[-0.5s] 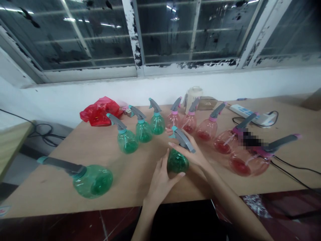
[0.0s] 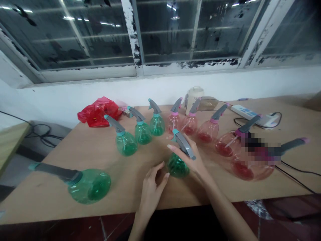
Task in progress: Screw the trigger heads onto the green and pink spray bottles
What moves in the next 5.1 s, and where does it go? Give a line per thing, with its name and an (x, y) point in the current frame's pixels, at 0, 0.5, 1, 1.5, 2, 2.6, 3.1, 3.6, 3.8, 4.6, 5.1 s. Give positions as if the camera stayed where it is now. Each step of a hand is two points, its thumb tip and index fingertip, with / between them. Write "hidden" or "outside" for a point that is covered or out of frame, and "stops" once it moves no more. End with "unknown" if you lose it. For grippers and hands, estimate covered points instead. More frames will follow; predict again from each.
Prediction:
right hand: (169, 147)/(170, 140) (172, 146)/(170, 141) (172, 147)/(172, 146) (171, 146)/(171, 147) (173, 150)/(170, 142) (173, 150)/(170, 141) (173, 145)/(174, 148) (174, 150)/(172, 141) (174, 150)/(171, 141) (171, 147)/(173, 151) (173, 152)/(170, 144)

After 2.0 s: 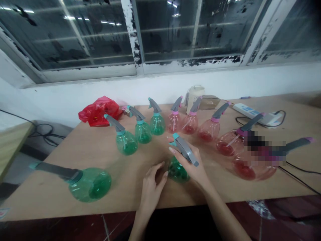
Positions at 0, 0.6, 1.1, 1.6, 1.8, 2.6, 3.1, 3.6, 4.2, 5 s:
right hand: (172, 150)/(170, 142) (172, 150)/(170, 141) (172, 145)/(174, 147) (174, 150)/(171, 141) (173, 150)/(171, 141) (171, 147)/(173, 151) (173, 151)/(170, 144) (172, 152)/(168, 143) (169, 148)/(174, 154) (171, 167)/(179, 145)

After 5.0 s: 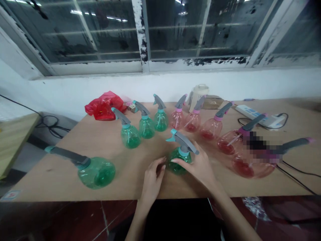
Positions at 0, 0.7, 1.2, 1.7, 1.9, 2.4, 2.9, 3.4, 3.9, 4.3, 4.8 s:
green spray bottle with grey trigger head: (180, 160) (141, 163) (121, 157) (120, 151) (119, 151) stops
green spray bottle with grey trigger head: (130, 137) (130, 137) (130, 137) (130, 137) (130, 137) (130, 137) (130, 137) (130, 137) (130, 137) (130, 137) (128, 128)
green spray bottle with grey trigger head: (146, 128) (146, 128) (146, 128) (146, 128) (146, 128) (146, 128) (148, 127) (147, 124) (147, 121) stops
left hand: (163, 166)/(166, 160) (89, 204)/(79, 197) (107, 183)/(74, 176) unknown
right hand: (173, 159)/(181, 140) (132, 171)/(144, 149) (111, 165)/(125, 146) (111, 158)/(124, 141) (109, 156)/(123, 141) (124, 139)/(130, 134) (145, 131)/(155, 121) (145, 127)/(155, 120) (135, 139)/(142, 139) (129, 133)/(135, 125) (120, 122)/(126, 117)

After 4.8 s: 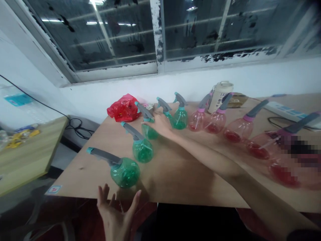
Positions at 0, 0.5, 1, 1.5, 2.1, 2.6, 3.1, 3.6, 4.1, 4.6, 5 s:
green spray bottle with grey trigger head: (150, 129) (185, 140) (217, 158) (208, 162) (205, 164) (204, 164) (205, 164) (207, 163) (219, 165) (217, 165) (222, 163)
right hand: (143, 122)/(147, 118) (181, 130)/(187, 126) (215, 154)/(215, 148) (213, 128)/(199, 135) (196, 124)/(193, 121) (206, 127)/(203, 126) (213, 127)/(209, 123) (227, 150)/(209, 132) (209, 150)/(206, 137) (208, 142)/(207, 143) (209, 144)/(206, 135)

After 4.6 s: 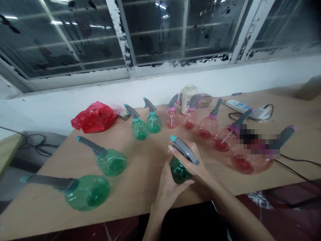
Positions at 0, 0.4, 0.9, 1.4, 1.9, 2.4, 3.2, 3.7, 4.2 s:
left hand: (192, 181)/(176, 157) (164, 178)/(153, 159) (160, 178)/(155, 164) (160, 177)/(153, 162) (159, 177)/(152, 161) (160, 177)/(153, 162) (160, 178)/(155, 164) stops
right hand: (169, 149)/(170, 149) (170, 151)/(169, 142) (170, 152)/(169, 142) (169, 147)/(171, 150) (169, 152)/(167, 145) (170, 153)/(168, 145) (177, 146)/(180, 149) (179, 148)/(178, 140) (178, 148)/(179, 138)

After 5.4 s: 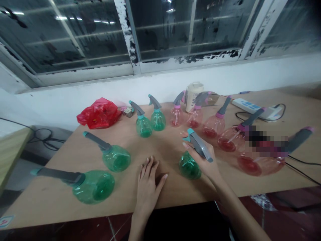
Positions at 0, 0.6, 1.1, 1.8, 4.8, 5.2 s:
green spray bottle with grey trigger head: (191, 165) (190, 165) (186, 170) (166, 161) (137, 141) (137, 141)
green spray bottle with grey trigger head: (143, 127) (143, 127) (143, 127) (143, 127) (189, 170) (189, 172)
left hand: (163, 174)/(159, 161) (163, 175)/(159, 162) (164, 175)/(159, 162) (165, 177)/(160, 163) (195, 179)/(185, 158) (196, 182)/(182, 158)
right hand: (184, 146)/(182, 138) (183, 145)/(183, 140) (179, 149)/(185, 135) (173, 165)/(180, 147) (183, 162)/(190, 143) (180, 155)/(179, 143)

